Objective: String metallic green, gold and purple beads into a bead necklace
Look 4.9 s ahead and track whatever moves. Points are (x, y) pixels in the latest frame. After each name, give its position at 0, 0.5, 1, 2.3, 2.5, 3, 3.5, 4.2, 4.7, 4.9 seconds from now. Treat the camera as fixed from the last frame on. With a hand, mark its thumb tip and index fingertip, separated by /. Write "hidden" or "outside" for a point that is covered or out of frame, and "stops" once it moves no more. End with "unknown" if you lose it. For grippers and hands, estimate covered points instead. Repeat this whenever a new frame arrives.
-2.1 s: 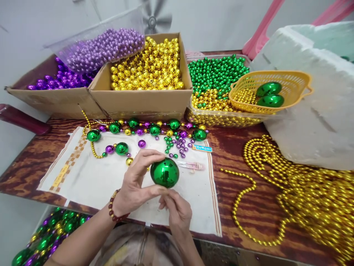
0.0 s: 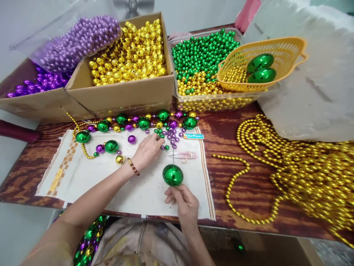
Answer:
large green bead: (173, 175) (166, 176) (162, 176) hidden hidden hidden hidden (113, 173) stops
long beading needle with thread: (173, 157) (161, 159) (154, 162) (250, 161) (258, 161) (280, 162) (309, 163) (204, 161) (207, 151) (195, 155)
small light purple bead: hidden (151, 142) (141, 145) hidden hidden hidden hidden (130, 167) stops
left hand: (160, 147)/(163, 146) (150, 140)/(154, 138) (141, 142)/(144, 141) (167, 173)/(166, 174) (150, 169)/(149, 170) (140, 168)/(138, 167) (128, 165)/(127, 166) (132, 71)/(136, 73) (153, 69)/(152, 67) (152, 50)/(152, 51)
right hand: (173, 186)/(169, 192) (170, 189)/(165, 196) (165, 192)/(161, 196) (221, 173)/(222, 177) unknown

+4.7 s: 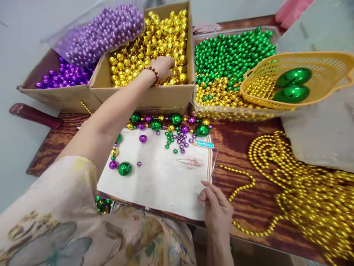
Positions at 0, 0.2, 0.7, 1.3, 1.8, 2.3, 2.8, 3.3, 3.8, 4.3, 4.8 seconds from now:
long beading needle with thread: (214, 164) (202, 166) (171, 170) (158, 170) (156, 169) (161, 170) (160, 170) (159, 167) (159, 172) (183, 159) (178, 163)
medium gold bead: hidden hidden (157, 147) (149, 145) (145, 145) (154, 154) (153, 155) (149, 150) (155, 161) (182, 167) (178, 174)
left hand: (171, 73)/(170, 71) (174, 60)/(174, 61) (158, 151)/(159, 139) (146, 144)/(149, 138) (140, 139)/(147, 136) (149, 148)/(156, 144) (147, 150)/(155, 145) (143, 145)/(149, 142) (154, 162)/(158, 153) (165, 152)/(168, 150) (166, 147)/(166, 145)
right hand: (206, 189)/(202, 184) (198, 185)/(193, 177) (171, 187)/(166, 183) (162, 192)/(156, 188) (160, 190)/(154, 187) (162, 185)/(157, 182) (161, 183)/(156, 180) (161, 181)/(156, 177) (159, 183)/(152, 178) (178, 179)/(173, 176) (178, 184)/(173, 182)

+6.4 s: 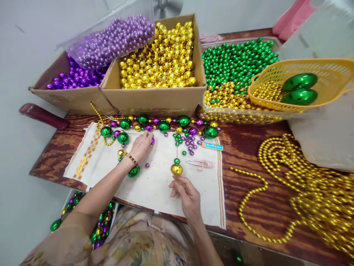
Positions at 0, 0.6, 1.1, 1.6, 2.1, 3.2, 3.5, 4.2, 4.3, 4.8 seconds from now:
long beading needle with thread: (177, 151) (176, 153) (165, 157) (168, 158) (170, 176) (200, 195) (200, 194) (201, 192) (188, 149) (171, 149)
medium gold bead: (176, 170) (177, 174) (170, 177) (171, 174) (169, 169) (196, 187) (198, 189) (199, 184) (195, 182) (182, 181)
small green bead: (177, 161) (177, 165) (168, 168) (169, 166) (168, 160) (195, 181) (197, 183) (197, 173) (193, 171) (179, 170)
medium purple bead: (152, 141) (163, 145) (160, 139) (163, 144) (168, 149) (193, 172) (194, 173) (195, 161) (190, 159) (174, 158)
small gold bead: hidden hidden hidden hidden hidden hidden hidden (212, 129) (195, 135) (166, 139)
left hand: (150, 144)/(153, 138) (163, 148)/(164, 140) (157, 138)/(158, 131) (161, 142)/(162, 136) (165, 150)/(166, 142) (226, 112)/(225, 113) (230, 87)/(234, 88) (216, 125)/(215, 126) (196, 135)/(197, 133) (167, 135)/(172, 137)
right hand: (176, 183)/(173, 180) (178, 185)/(173, 184) (172, 188)/(168, 187) (172, 184)/(168, 184) (170, 181)/(166, 178) (200, 191)/(195, 195) (203, 192)/(196, 197) (204, 192)/(198, 198) (200, 191)/(195, 197) (187, 191)/(184, 197)

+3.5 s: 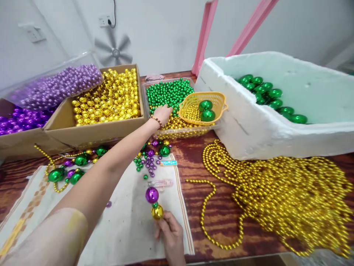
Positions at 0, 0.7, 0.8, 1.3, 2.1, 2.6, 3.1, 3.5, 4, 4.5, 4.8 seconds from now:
long beading needle with thread: (158, 219) (156, 216) (140, 173) (124, 177) (121, 178) (123, 177) (132, 209) (149, 181) (173, 184) (169, 181) (172, 171)
medium gold bead: (157, 212) (154, 206) (150, 206) (137, 209) (134, 210) (136, 207) (129, 202) (131, 209) (130, 213) (129, 215) (125, 211)
small green bead: (155, 205) (152, 194) (148, 194) (136, 196) (133, 197) (135, 195) (131, 191) (138, 199) hidden hidden hidden
medium purple bead: (152, 195) (148, 183) (143, 181) (129, 185) (126, 185) (128, 185) (127, 181) (143, 191) (146, 201) (145, 200) (140, 202)
small gold bead: hidden (145, 152) (133, 161) (108, 171) (109, 170) (111, 171) (120, 174) hidden hidden hidden hidden
left hand: (166, 113)/(171, 113) (146, 149)/(149, 149) (132, 161)/(137, 158) (109, 167)/(115, 167) (108, 167)/(111, 169) (110, 168)/(113, 169) (120, 172)/(125, 170) (148, 181)/(149, 185) (153, 194)/(154, 198) (153, 195)/(153, 199) (149, 197)/(148, 199)
right hand: (161, 215)/(157, 223) (157, 215)/(154, 224) (153, 216)/(150, 225) (139, 221)/(139, 229) (136, 219)/(136, 228) (138, 216)/(138, 225) (131, 211)/(131, 218) (152, 185)/(152, 181) (174, 179)/(177, 181) (155, 189)/(159, 185) (157, 188)/(161, 185)

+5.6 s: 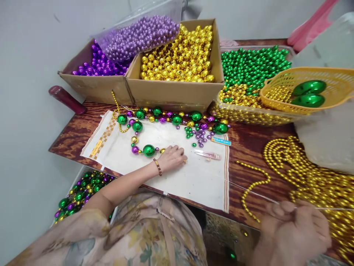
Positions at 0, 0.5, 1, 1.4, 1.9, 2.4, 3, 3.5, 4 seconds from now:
long beading needle with thread: (335, 209) (288, 175) (261, 165) (232, 174) (237, 174) (242, 174) (204, 158) (189, 161) (188, 161)
large green bead: (309, 88) (309, 88) (309, 88) (309, 88) (302, 106) (293, 131) (189, 154) (177, 133) (178, 134)
left hand: (185, 161)/(182, 160) (176, 156)/(176, 157) (199, 145)/(200, 141) (295, 112)/(293, 109) outside/(326, 86) (302, 139)/(308, 123) (195, 151)/(194, 144) (173, 122)/(177, 127) (175, 122)/(179, 127)
right hand: (291, 196)/(297, 205) (262, 183)/(263, 180) (245, 179)/(238, 176) (229, 181)/(219, 177) (224, 182)/(216, 179) (229, 181)/(226, 177) (201, 172)/(200, 170) (193, 177)/(187, 174) (193, 178)/(187, 175)

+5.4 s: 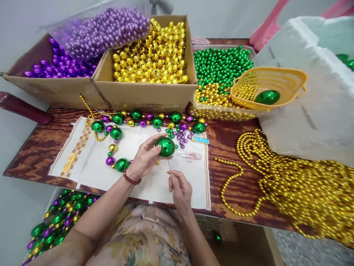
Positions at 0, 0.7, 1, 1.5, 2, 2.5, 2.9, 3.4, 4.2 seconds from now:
long beading needle with thread: (169, 166) (166, 164) (163, 162) (168, 164) (171, 168) (186, 175) (186, 174) (171, 156) (169, 158)
large green bead: (165, 147) (161, 146) (157, 140) (165, 147) (171, 156) (184, 165) (185, 165) (178, 170) (176, 171)
small light purple bead: (159, 129) (159, 129) (159, 129) (159, 129) (159, 129) (160, 132) (160, 135) (162, 139) (162, 143)
left hand: (163, 145)/(166, 135) (160, 143)/(163, 135) (156, 137)/(157, 130) (162, 145)/(165, 137) (169, 154)/(171, 147) (159, 134)/(163, 132) (160, 133)/(162, 133) (165, 139)/(167, 137) (165, 141)/(168, 141)
right hand: (172, 174)/(166, 173) (169, 174)/(164, 173) (169, 177)/(164, 177) (171, 174)/(166, 174) (172, 172)/(169, 170) (186, 174)/(184, 177) (186, 174)/(184, 178) (183, 180)/(180, 184) (181, 180)/(178, 184)

